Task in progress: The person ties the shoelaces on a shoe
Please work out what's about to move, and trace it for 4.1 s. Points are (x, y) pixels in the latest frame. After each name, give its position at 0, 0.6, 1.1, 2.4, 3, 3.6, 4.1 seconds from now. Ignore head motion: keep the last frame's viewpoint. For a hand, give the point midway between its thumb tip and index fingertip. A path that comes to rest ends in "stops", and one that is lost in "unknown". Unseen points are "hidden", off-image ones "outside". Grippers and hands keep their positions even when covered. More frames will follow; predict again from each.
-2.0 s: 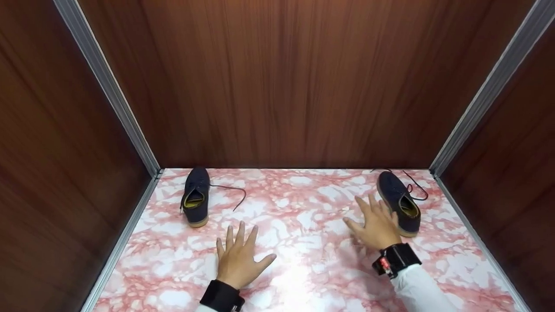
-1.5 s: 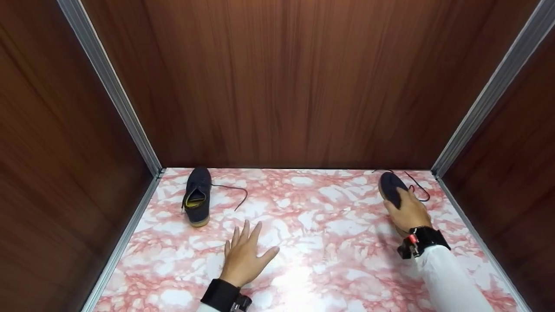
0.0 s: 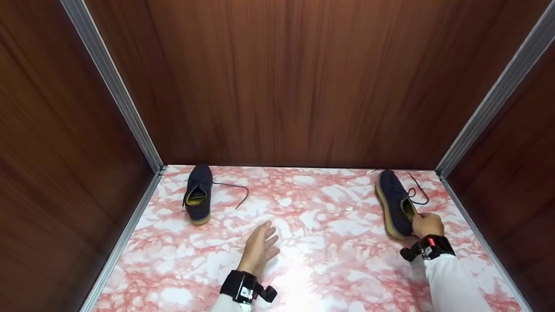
navy shoe with yellow lining: (395, 205) (356, 206) (320, 220) (293, 239) (296, 242) stops
dark shoelace: (411, 194) (369, 196) (334, 208) (313, 224) stops
left hand: (274, 219) (281, 220) (288, 222) (297, 238) (295, 240) (295, 222) (292, 225)
right hand: (421, 211) (380, 216) (348, 229) (313, 242) (315, 243) (311, 246) (311, 246)

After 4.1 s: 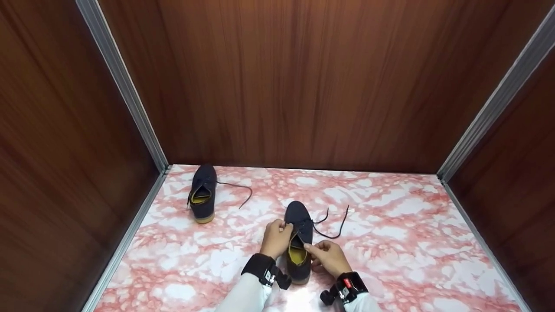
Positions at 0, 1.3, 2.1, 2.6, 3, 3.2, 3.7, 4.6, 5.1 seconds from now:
dark shoelace: (314, 224) (299, 226) stops
left hand: (295, 225) (270, 235) (269, 238) (270, 239) (269, 239) (269, 239) (270, 239) (270, 237) (270, 223)
right hand: (313, 245) (313, 245) (332, 232) (342, 237) (349, 236) (349, 234) stops

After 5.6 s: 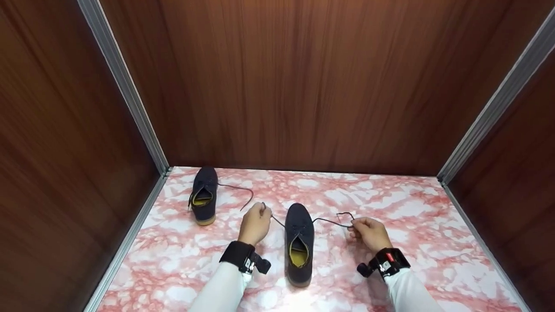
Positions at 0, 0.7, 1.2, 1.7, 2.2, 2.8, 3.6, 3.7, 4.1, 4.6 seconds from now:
dark shoelace: (300, 227) (315, 217) (310, 219) (309, 215) (301, 212) (303, 222) stops
left hand: (273, 209) (317, 206) (303, 214) (312, 217) (309, 216) (307, 212) stops
right hand: (355, 218) (361, 203) (355, 199) (341, 187) (314, 176) (337, 194) (322, 225) (320, 226) stops

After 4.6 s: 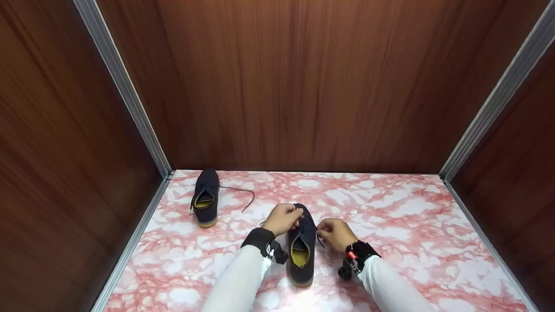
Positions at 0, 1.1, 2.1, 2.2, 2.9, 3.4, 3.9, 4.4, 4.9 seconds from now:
right hand: (322, 229) (339, 222) (318, 212) (314, 212) (309, 224) (320, 221) (313, 228) (316, 232) (328, 229)

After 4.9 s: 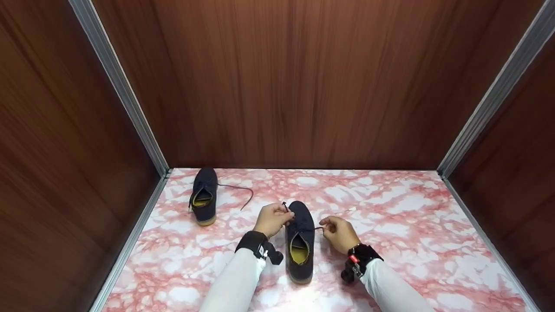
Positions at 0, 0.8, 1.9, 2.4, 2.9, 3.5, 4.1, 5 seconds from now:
left hand: (296, 212) (295, 212) (295, 212) (294, 198) (292, 196) (290, 197) (282, 200) (271, 222)
right hand: (327, 226) (339, 221) (334, 198) (336, 196) (330, 197) (328, 200) (335, 203) (344, 216)

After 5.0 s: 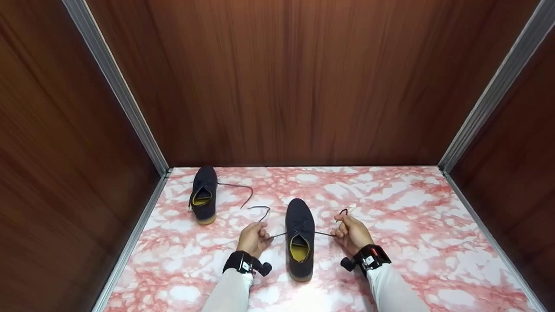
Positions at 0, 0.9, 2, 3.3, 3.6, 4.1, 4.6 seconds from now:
dark shoelace: (301, 231) (300, 230) (301, 230) (300, 230) (300, 226) (284, 221) (286, 220)
left hand: (270, 221) (275, 224) (278, 223) (279, 226) (279, 226) (280, 227) (285, 223)
right hand: (344, 213) (342, 219) (336, 222) (335, 215) (329, 198) (294, 189) (307, 209)

